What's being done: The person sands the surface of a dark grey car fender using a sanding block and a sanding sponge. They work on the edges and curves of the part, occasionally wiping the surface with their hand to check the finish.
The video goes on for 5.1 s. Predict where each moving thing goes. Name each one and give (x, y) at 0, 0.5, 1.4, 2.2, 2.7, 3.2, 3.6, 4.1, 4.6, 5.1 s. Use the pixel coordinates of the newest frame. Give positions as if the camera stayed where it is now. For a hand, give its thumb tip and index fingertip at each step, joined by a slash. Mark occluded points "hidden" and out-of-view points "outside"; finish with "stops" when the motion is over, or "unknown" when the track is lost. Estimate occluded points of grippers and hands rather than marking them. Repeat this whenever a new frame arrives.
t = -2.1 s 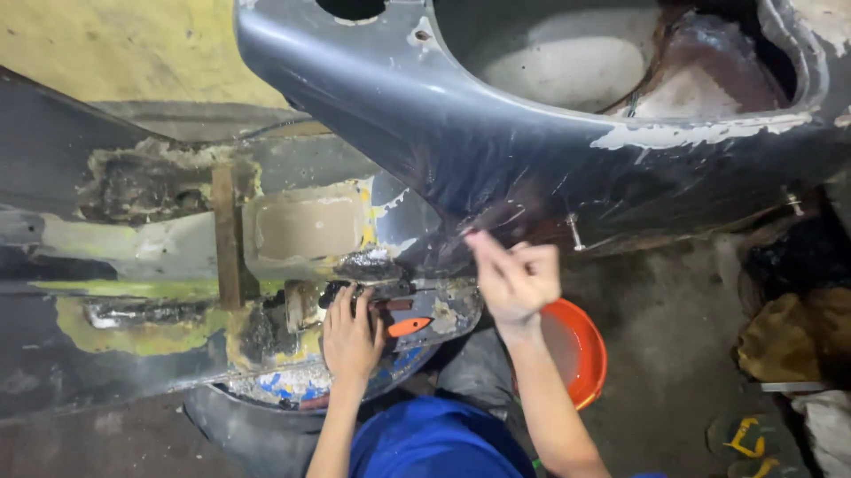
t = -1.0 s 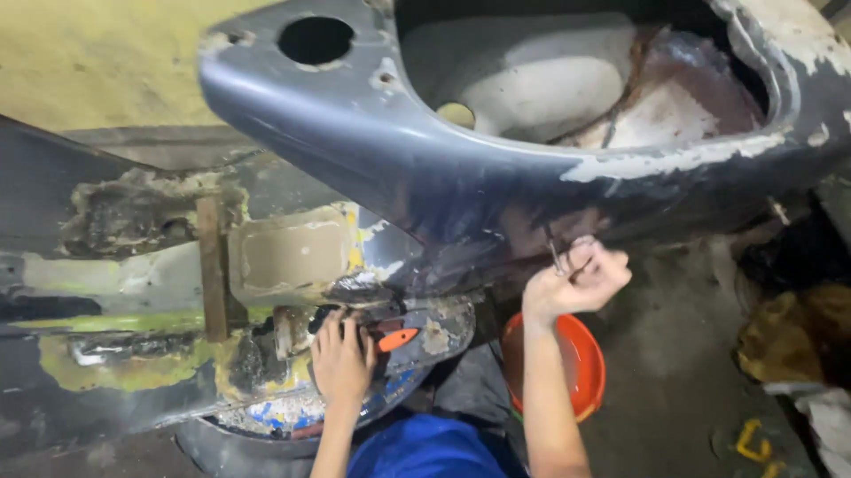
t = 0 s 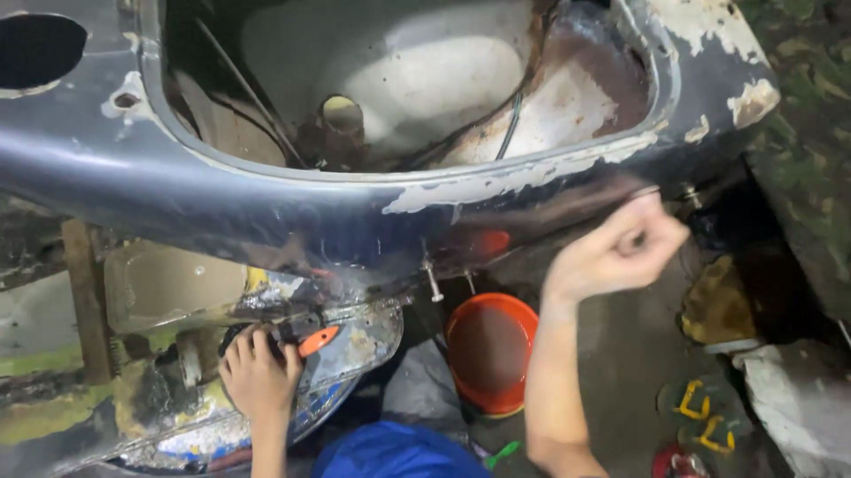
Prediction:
reddish-brown sanding stick: (645, 194) (635, 181) (643, 187) (554, 206) hidden hidden hidden (596, 200) (585, 204) (588, 196)
left hand: (285, 346)/(268, 333) (286, 341)/(269, 333) (283, 344)/(267, 335) (284, 341)/(265, 332) (250, 305)/(226, 288) (199, 269)/(188, 259) (211, 286)/(190, 262) (451, 246)/(457, 167) (478, 174)/(391, 197) (470, 175)/(392, 196)
right hand: (631, 212)/(610, 234) (647, 193)/(627, 212) (653, 195)/(637, 205) (551, 216)/(540, 233) (367, 337)/(364, 333) (216, 264)/(208, 264) (270, 298)/(265, 292) (578, 221)/(577, 221) (576, 216)/(562, 235) (606, 210)/(582, 226)

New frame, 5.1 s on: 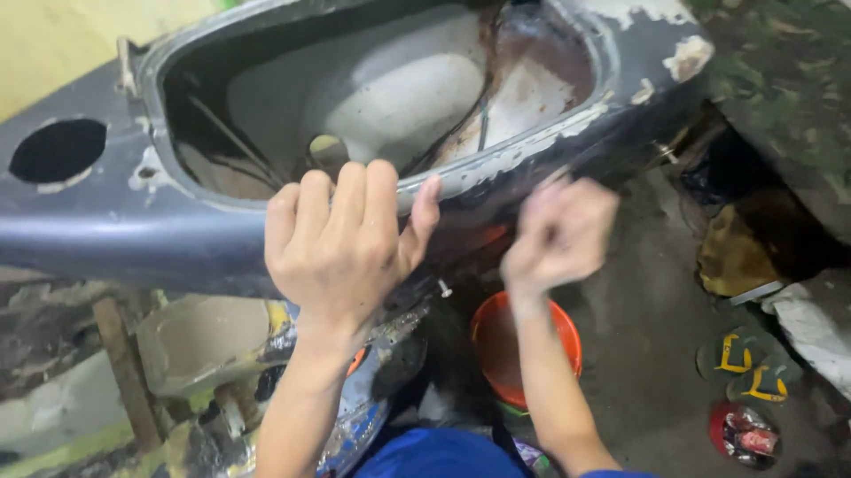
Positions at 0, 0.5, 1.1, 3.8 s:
reddish-brown sanding stick: (553, 179) (600, 187) (572, 188) (368, 282)
left hand: (436, 182)/(376, 215) (439, 178)/(375, 214) (440, 189)/(379, 217) (343, 229)/(313, 209)
right hand: (572, 187)/(555, 207) (603, 183)/(591, 192) (593, 196)/(580, 204) (377, 282)/(368, 287)

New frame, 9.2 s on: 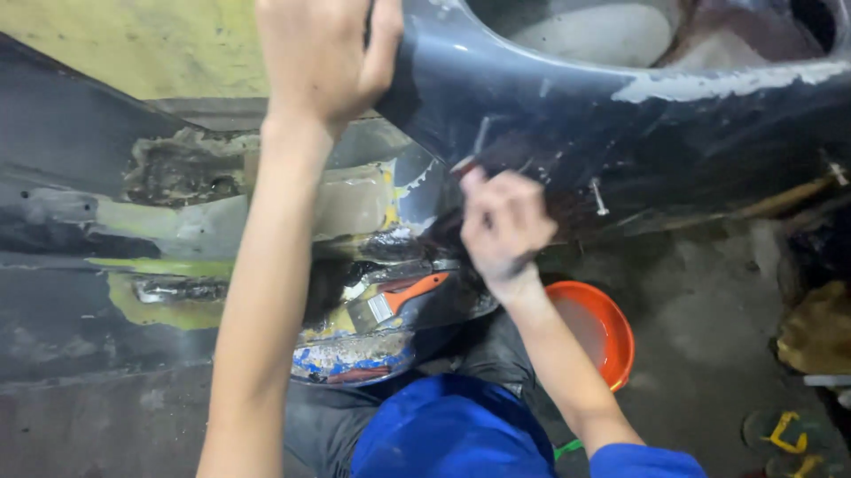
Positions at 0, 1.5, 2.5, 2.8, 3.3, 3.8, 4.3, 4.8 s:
reddish-brown sanding stick: (465, 169) (505, 97) (467, 192) (493, 203) (527, 218) stops
left hand: outside/(362, 23) outside (442, 93)/outside (494, 202)/(421, 158) (525, 213)/(443, 169) (530, 221)/(446, 193) (518, 231)/(445, 206) (518, 230)/(443, 183)
right hand: (476, 176)/(477, 196) (503, 132)/(516, 135) (501, 185)/(474, 192) (520, 201)/(508, 216) (532, 222)/(536, 222) (535, 232)/(539, 226) (572, 216)/(578, 232) (520, 219)/(532, 241)

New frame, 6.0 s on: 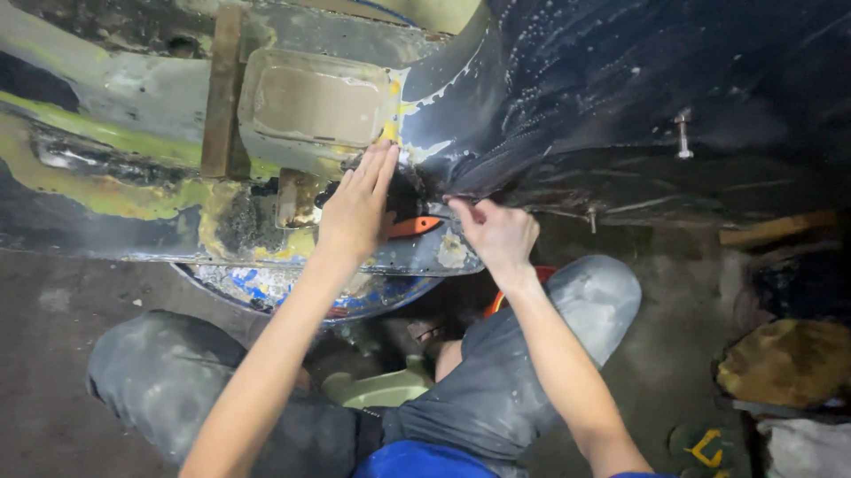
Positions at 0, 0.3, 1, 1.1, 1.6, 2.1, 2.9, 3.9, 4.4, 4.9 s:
reddish-brown sanding stick: (455, 200) (480, 183) (483, 175) (481, 181) (461, 196) (455, 187) (420, 175) (466, 188) stops
left hand: (389, 219)/(393, 150) (373, 229)/(391, 151) (365, 222)/(388, 154) (364, 221)/(388, 154) (360, 223)/(387, 158) (351, 220)/(384, 163) (347, 223)/(380, 167) (356, 241)/(368, 207) (348, 236)/(363, 213) (342, 242)/(347, 227)
right hand: (452, 204)/(484, 221) (478, 183)/(505, 210) (483, 178)/(498, 200) (478, 183)/(492, 204) (449, 190)/(473, 210) (446, 178)/(467, 204) (415, 176)/(442, 198) (463, 184)/(480, 207) (459, 186)/(478, 207) (462, 188)/(484, 212)

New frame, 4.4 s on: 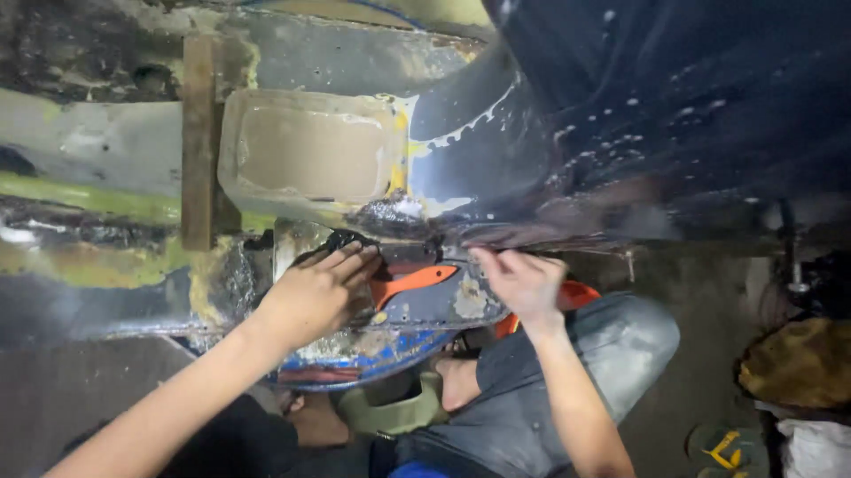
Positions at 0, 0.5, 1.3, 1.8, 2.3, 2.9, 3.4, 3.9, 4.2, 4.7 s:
reddish-brown sanding stick: (484, 250) (485, 255) (495, 260) (479, 263) (402, 271) (324, 126) (186, 139) (547, 251) (517, 247) (555, 246)
orange-handled brush and scraper tools bunch: (402, 283) (402, 283) (390, 276) (381, 306) (377, 382) (317, 344) (318, 329) (345, 256) (329, 256) (288, 220)
black wet rag: (344, 243) (344, 243) (344, 243) (406, 321) (431, 353) (301, 193) (94, 126) stops
left hand: (354, 304)/(369, 274) (347, 311)/(352, 290) (353, 316)/(363, 251) (345, 307)/(367, 274) (413, 362)/(407, 361) (334, 357)/(328, 335) (323, 342)/(335, 310) (351, 264)/(340, 228) (339, 270)/(322, 236) (339, 235)/(297, 218)
right hand: (477, 248)/(500, 270) (482, 252)/(507, 277) (482, 251)/(498, 273) (464, 257)/(490, 279) (388, 278)/(401, 273) (265, 181)/(337, 203) (164, 164)/(199, 195) (541, 247)/(543, 270) (518, 244)/(523, 275) (543, 232)/(546, 257)

